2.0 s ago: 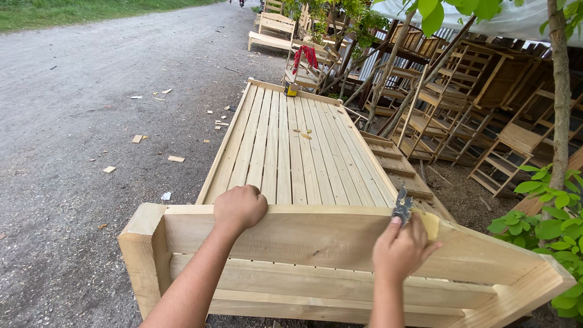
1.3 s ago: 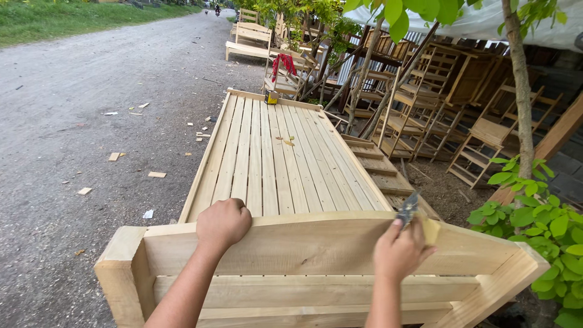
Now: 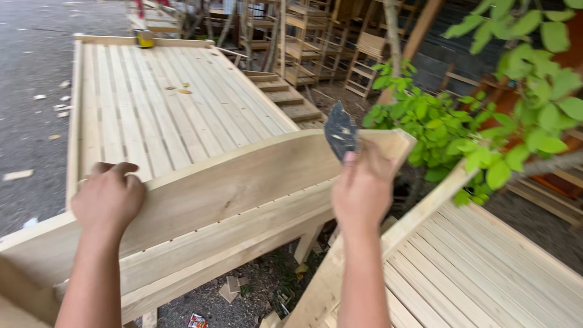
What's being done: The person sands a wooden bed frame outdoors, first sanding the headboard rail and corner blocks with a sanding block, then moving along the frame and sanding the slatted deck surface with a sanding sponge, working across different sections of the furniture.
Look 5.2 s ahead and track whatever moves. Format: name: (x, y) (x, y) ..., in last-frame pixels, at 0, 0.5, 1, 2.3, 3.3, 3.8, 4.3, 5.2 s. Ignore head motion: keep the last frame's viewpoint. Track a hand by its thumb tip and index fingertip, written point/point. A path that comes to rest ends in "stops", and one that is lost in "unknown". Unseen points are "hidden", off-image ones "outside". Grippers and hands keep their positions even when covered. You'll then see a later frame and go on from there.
folded tan and black sandpaper: (344, 135) (376, 218) (414, 204) outside outside (428, 326) (404, 285) (454, 292)
left hand: (130, 180)/(137, 169) (314, 226)/(325, 204) (356, 235)/(369, 216) outside outside outside (413, 310)/(419, 295) (460, 315)/(467, 294)
right hand: (348, 160)/(353, 151) (349, 229)/(356, 216) (392, 218)/(395, 207) outside outside outside outside outside

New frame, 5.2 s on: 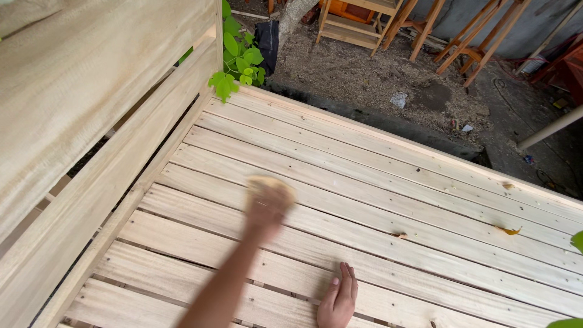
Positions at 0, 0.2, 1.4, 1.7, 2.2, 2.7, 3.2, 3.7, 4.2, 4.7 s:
folded tan and black sandpaper: (270, 193) (188, 178) (298, 239) (156, 218) (235, 230) (291, 253) (192, 239) (295, 257) (190, 252) (373, 284)
left hand: (281, 212)/(282, 187) (217, 183)/(210, 163) (306, 263)/(311, 240) (186, 225)/(183, 202) (246, 252)/(252, 226) (301, 282)/(307, 257) (206, 250)/(201, 244) (229, 259)/(229, 249) (161, 282)/(150, 254) (168, 281)/(154, 252)
right hand: (335, 276)/(341, 261) (314, 272)/(327, 255) (339, 273)/(352, 257) (325, 267)/(337, 250) (313, 261)/(330, 242) (327, 260)/(333, 244) (322, 254)/(331, 239) (309, 278)/(311, 254) (164, 279)/(190, 238) (352, 270)/(372, 255)

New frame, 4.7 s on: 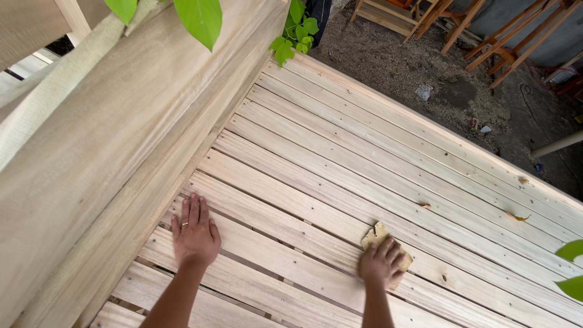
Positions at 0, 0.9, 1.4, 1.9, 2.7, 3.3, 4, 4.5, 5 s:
folded tan and black sandpaper: (385, 251) (346, 221) (231, 174) (271, 224) (257, 229) (319, 245) (227, 197) (387, 266) (239, 197)
right hand: (368, 236)/(387, 227) (330, 227)/(343, 208) (222, 187)/(227, 164) (260, 234)/(269, 211) (245, 245)/(247, 221) (308, 257)/(316, 232) (203, 226)/(205, 193) (369, 257)/(389, 246) (220, 219)/(227, 192)

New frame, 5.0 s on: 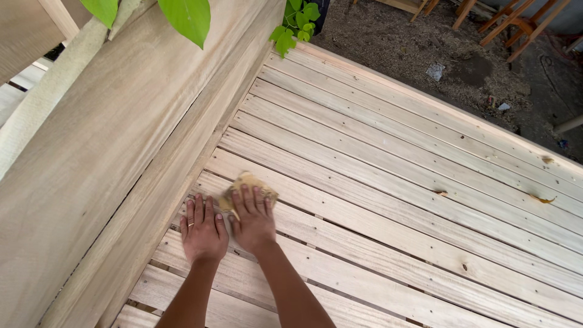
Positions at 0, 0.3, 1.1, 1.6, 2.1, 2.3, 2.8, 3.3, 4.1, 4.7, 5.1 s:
folded tan and black sandpaper: (249, 193) (302, 233) (245, 183) (383, 271) (236, 203) (324, 237) (307, 219) (328, 243) (227, 185) (408, 268) (246, 190)
left hand: (219, 215)/(208, 195) (219, 212)/(209, 194) (217, 219)/(206, 197) (226, 214)/(209, 192) (229, 218)/(198, 193) (229, 215)/(203, 190) (233, 220)/(210, 195) (229, 215)/(209, 191) (222, 218)/(200, 193) (220, 206)/(208, 186) (217, 214)/(206, 193)
right hand: (232, 217)/(236, 190) (283, 256)/(287, 228) (226, 189)/(238, 162) (361, 258)/(383, 240) (220, 227)/(222, 191) (311, 241)/(321, 215) (289, 219)/(306, 197) (309, 245)/(321, 220) (202, 198)/(210, 167) (389, 249)/(415, 241) (226, 206)/(236, 177)

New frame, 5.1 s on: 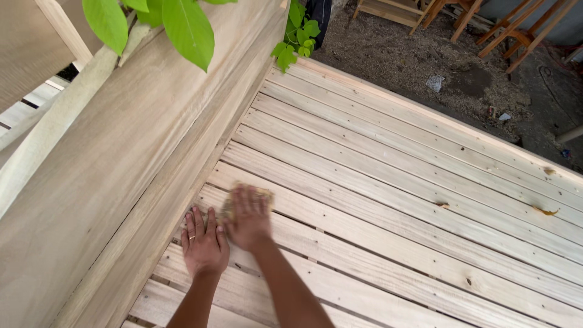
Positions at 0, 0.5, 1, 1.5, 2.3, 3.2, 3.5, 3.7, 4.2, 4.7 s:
folded tan and black sandpaper: (248, 201) (345, 219) (278, 207) (294, 192) (221, 206) (227, 218) (238, 238) (224, 202) (303, 289) (209, 241)
left hand: (219, 226)/(208, 205) (216, 220)/(203, 199) (218, 222)/(204, 202) (220, 222)/(207, 203) (199, 263)/(183, 239) (201, 265)/(188, 232) (201, 267)/(192, 232) (201, 263)/(192, 229) (209, 279)/(189, 244) (193, 294)/(173, 262)
right hand: (227, 217)/(238, 189) (331, 220)/(347, 203) (258, 218)/(278, 189) (272, 206)/(289, 178) (200, 240)/(212, 205) (211, 248)/(210, 220) (223, 265)/(222, 236) (206, 237)/(209, 208) (293, 297)/(297, 268) (202, 267)/(202, 235)

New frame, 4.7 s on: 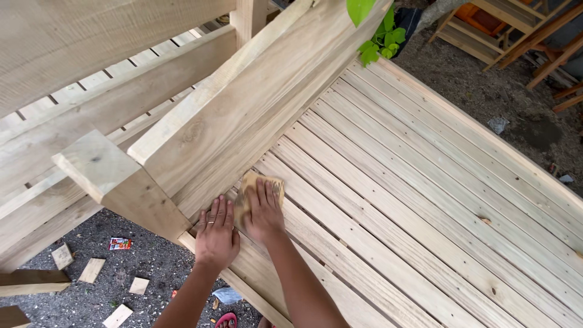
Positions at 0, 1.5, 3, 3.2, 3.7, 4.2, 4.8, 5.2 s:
folded tan and black sandpaper: (260, 193) (264, 186) (262, 191) (270, 211) (271, 216) (273, 211) (258, 232) (298, 241)
left hand: (236, 232)/(227, 200) (245, 226)/(224, 201) (237, 223)/(222, 201) (237, 228)/(223, 203) (234, 224)/(221, 199) (227, 217)/(218, 192) (229, 214)/(227, 184) (246, 229)/(242, 202)
right hand: (249, 213)/(255, 187) (246, 199)/(263, 178) (243, 205)/(261, 183) (254, 224)/(266, 198) (255, 235)/(263, 206) (263, 226)/(262, 207) (257, 253)/(251, 241) (309, 257)/(303, 240)

